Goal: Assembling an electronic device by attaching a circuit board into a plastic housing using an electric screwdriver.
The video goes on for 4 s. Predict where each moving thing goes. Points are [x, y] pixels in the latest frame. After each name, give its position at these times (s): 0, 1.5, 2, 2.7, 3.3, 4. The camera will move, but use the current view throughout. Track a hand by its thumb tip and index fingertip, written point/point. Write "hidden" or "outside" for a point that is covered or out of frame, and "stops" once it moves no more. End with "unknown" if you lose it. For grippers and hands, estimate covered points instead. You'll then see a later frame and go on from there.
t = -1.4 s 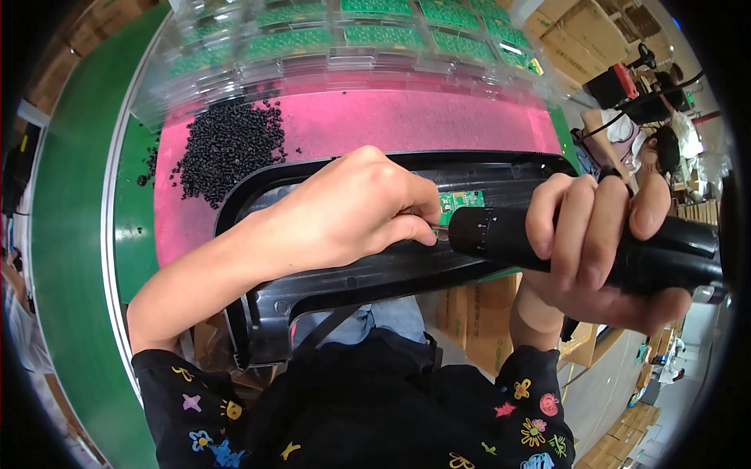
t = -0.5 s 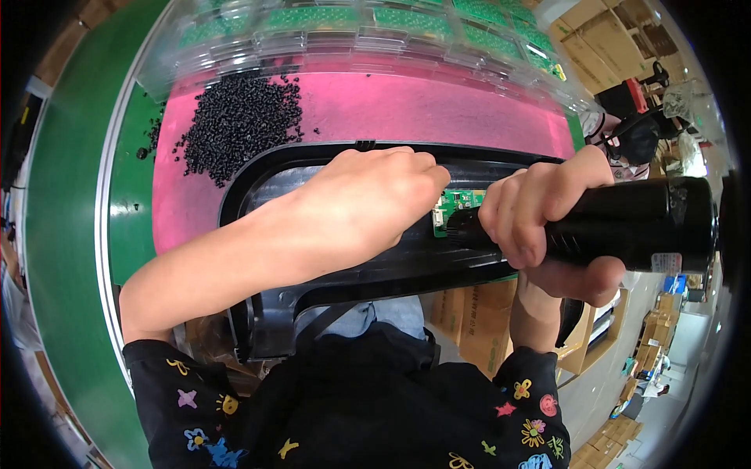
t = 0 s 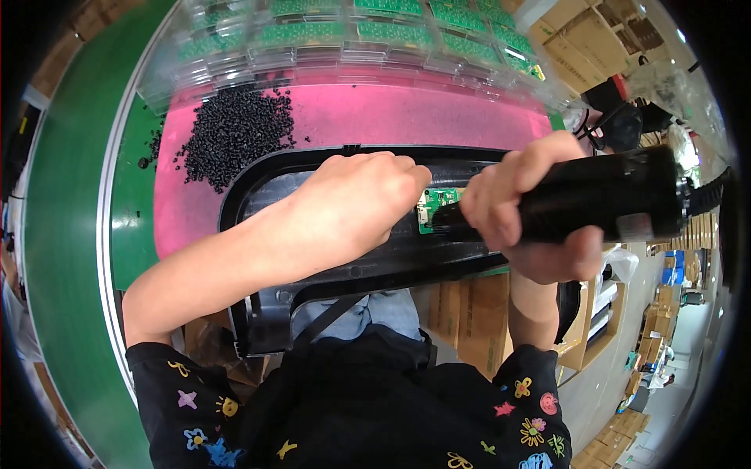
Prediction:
black electric screwdriver: [569, 202] [528, 99] [529, 123] stops
black plastic housing: [393, 240] [399, 236] [262, 37] [73, 369] stops
green circuit board: [444, 204] [459, 220] [159, 164] hidden hidden [74, 387]
black plastic housing: hidden hidden [576, 264] [565, 268] [515, 245] [410, 266]
left hand: [391, 199]/[414, 182] [334, 169]/[339, 150] [74, 295]/[51, 261] [47, 327]/[43, 320] [57, 248]/[48, 211] [356, 213]/[375, 190]
right hand: [614, 236]/[528, 160] [578, 89]/[556, 86] [637, 248]/[642, 247] [568, 274]/[575, 276] [542, 298]/[546, 295] [459, 294]/[466, 258]

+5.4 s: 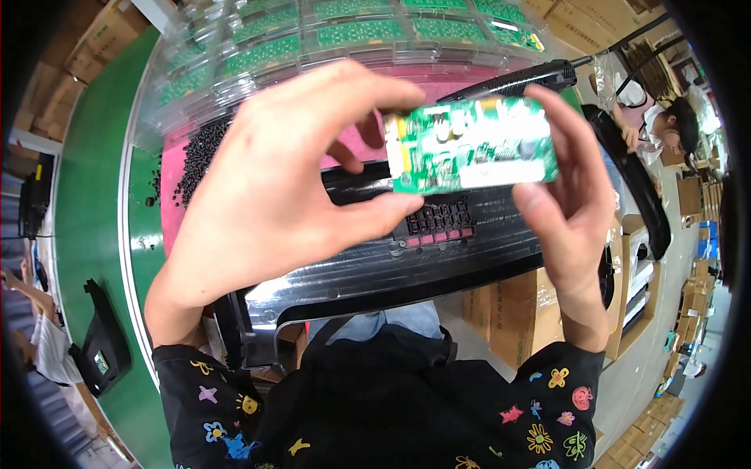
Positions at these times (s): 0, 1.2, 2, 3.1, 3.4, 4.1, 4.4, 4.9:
black electric screwdriver: [510, 84] [510, 84] [496, 85] [581, 195] [594, 209] [539, 184] [554, 134] [552, 122]
green circuit board: [469, 145] [433, 200] [414, 203] [414, 203] [414, 203] [414, 203] [416, 197] [421, 201]
small bunch of black screws: hidden hidden hidden [415, 193] [440, 189] [393, 182] hidden hidden
left hand: [390, 196]/[422, 104] [390, 236]/[395, 181] [227, 171]/[233, 143] [386, 156]/[388, 147] [389, 175]/[393, 154] [380, 191]/[388, 171] [383, 205]/[377, 184] [367, 219]/[375, 204]
right hand: [519, 188]/[530, 90] [478, 224]/[474, 173] [544, 51]/[546, 53] unknown

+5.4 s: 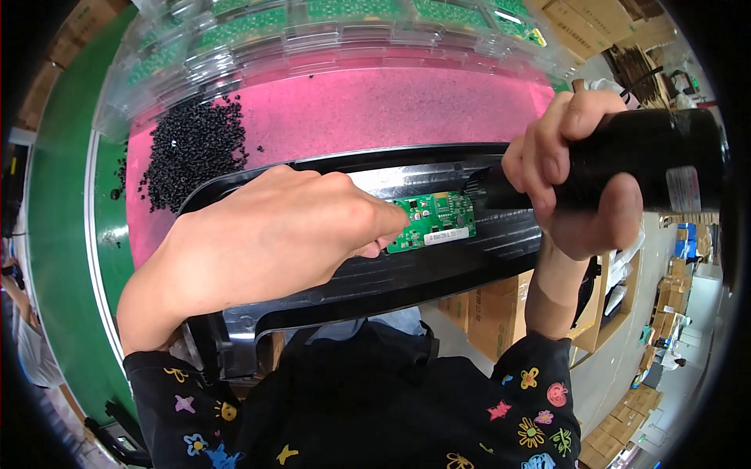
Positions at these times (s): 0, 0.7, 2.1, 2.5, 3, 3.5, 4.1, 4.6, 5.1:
black electric screwdriver: [604, 166] [604, 245] [570, 148] [570, 184] [596, 231] [585, 234] [577, 233] [585, 250] [580, 259]
left hand: [356, 247]/[381, 224] [428, 241]/[422, 214] [392, 111]/[378, 108] [392, 151]/[395, 136] [398, 200]/[414, 179] [402, 209]/[395, 190] [407, 164]/[395, 151] [391, 212]/[393, 194] [406, 234]/[406, 212]

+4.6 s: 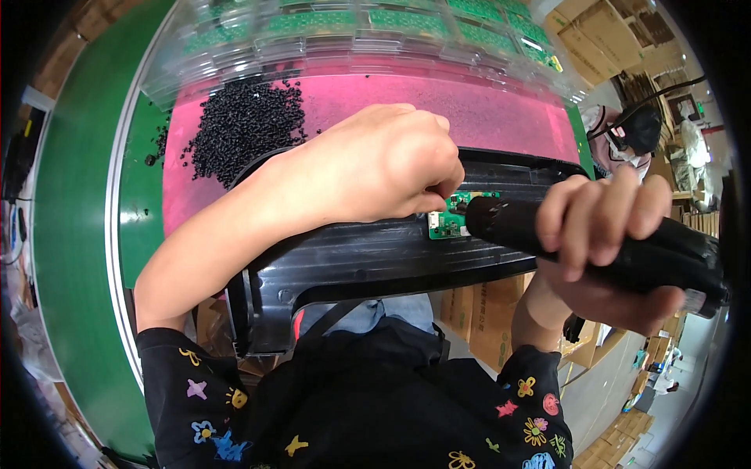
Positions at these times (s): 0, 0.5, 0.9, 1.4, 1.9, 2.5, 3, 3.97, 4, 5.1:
black electric screwdriver: [593, 244] [618, 239] [622, 243] [627, 225] [622, 209] [574, 121] [567, 116] [553, 108] stops
black plastic housing: [399, 240] [399, 240] [399, 240] [399, 240] [399, 240] [410, 214] [426, 163] [58, 255] [52, 266] [60, 333]
green circuit board: [460, 217] [460, 217] [460, 217] [460, 217] [460, 217] [460, 215] [311, 185] [49, 275] [46, 289] [56, 342]
black plastic housing: hidden hidden hidden hidden hidden [619, 295] [619, 295] [646, 234] [646, 225] [531, 271]
left hand: [437, 198]/[441, 182] [454, 214]/[455, 195] [458, 217]/[461, 184] [518, 179]/[432, 87] [451, 136]/[444, 110] [336, 172]/[354, 142] [131, 206]/[130, 175] [55, 265]/[48, 272] [58, 261]/[46, 265] [395, 408]/[393, 404]
right hand: [667, 339]/[639, 221] [689, 332]/[682, 244] [681, 331]/[677, 237] [667, 251]/[623, 190] [648, 233]/[598, 188] [622, 139]/[610, 129] [612, 246]/[623, 244] [631, 252]/[640, 253] [628, 255]/[637, 254] [474, 16]/outside

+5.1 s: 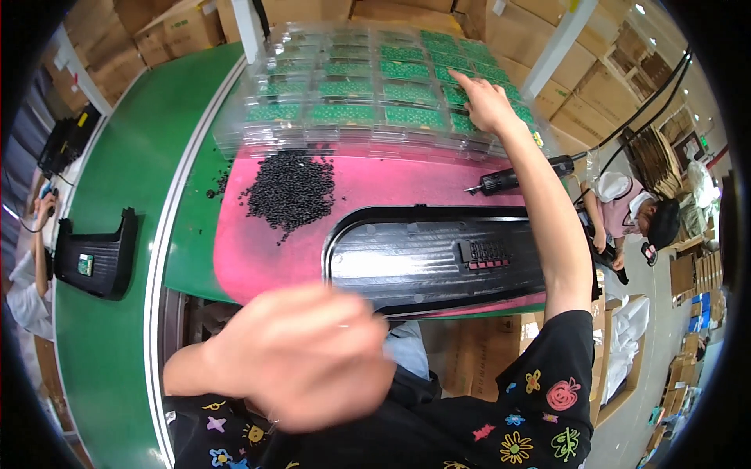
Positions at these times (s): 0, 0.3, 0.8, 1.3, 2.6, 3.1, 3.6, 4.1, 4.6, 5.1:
black electric screwdriver: [524, 175] [524, 175] [524, 175] [524, 175] [517, 174] [538, 174] [539, 224] [547, 241] [530, 235] [561, 222]
black plastic housing: [452, 260] [428, 264] [429, 285] [429, 285] [423, 272] [414, 287] stops
green circuit board: hidden [466, 69] [490, 193] [460, 262] [456, 249] stops
left hand: [362, 357]/[359, 344] [324, 281]/[330, 271] [439, 230]/[454, 168] [429, 282]/[440, 241] [378, 214]/[399, 192] [404, 215]/[414, 185] [421, 255]/[421, 237] [422, 245]/[428, 234] [421, 248]/[426, 234] [421, 250]/[421, 238]
right hand: [466, 103]/[448, 69] [468, 91]/[482, 49] [515, 214]/[532, 151] [486, 283]/[492, 245] [553, 146]/[553, 149] [590, 140]/[552, 128] [624, 213]/[571, 183] [631, 272]/[609, 212] [605, 291]/[589, 215] [626, 243]/[588, 190]

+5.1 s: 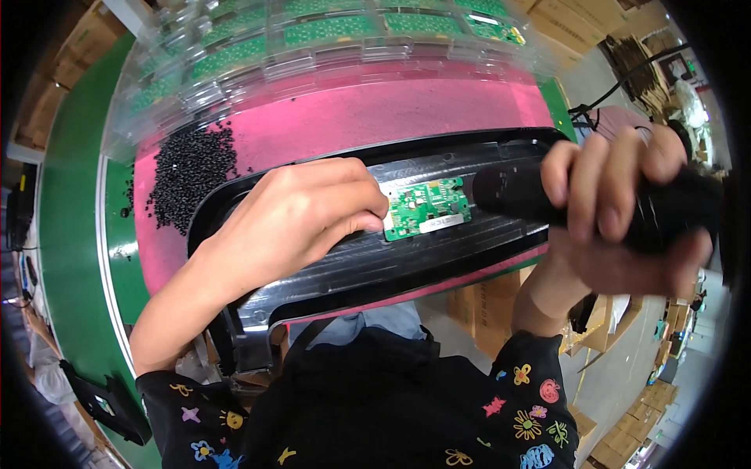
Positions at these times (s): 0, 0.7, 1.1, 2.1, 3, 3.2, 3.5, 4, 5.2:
black electric screwdriver: [598, 202] [579, 135] [567, 123] [444, 307] [435, 115] [455, 119] [376, 286] [429, 320] [361, 326]
left hand: [375, 227]/[371, 210] [364, 235]/[365, 228] [356, 238]/[358, 231] [372, 230]/[364, 210] [352, 185]/[350, 171] [351, 183]/[353, 169] [367, 222]/[357, 201] [374, 243]/[362, 217] [369, 238]/[359, 211]
right hand: [696, 286]/[660, 169] [618, 137]/[549, 97] [588, 121]/[544, 87] [641, 403]/[664, 243] [477, 137]/[415, 95] [510, 133]/[431, 84] [678, 372]/[674, 217] [658, 409]/[673, 277] [644, 379]/[575, 211]

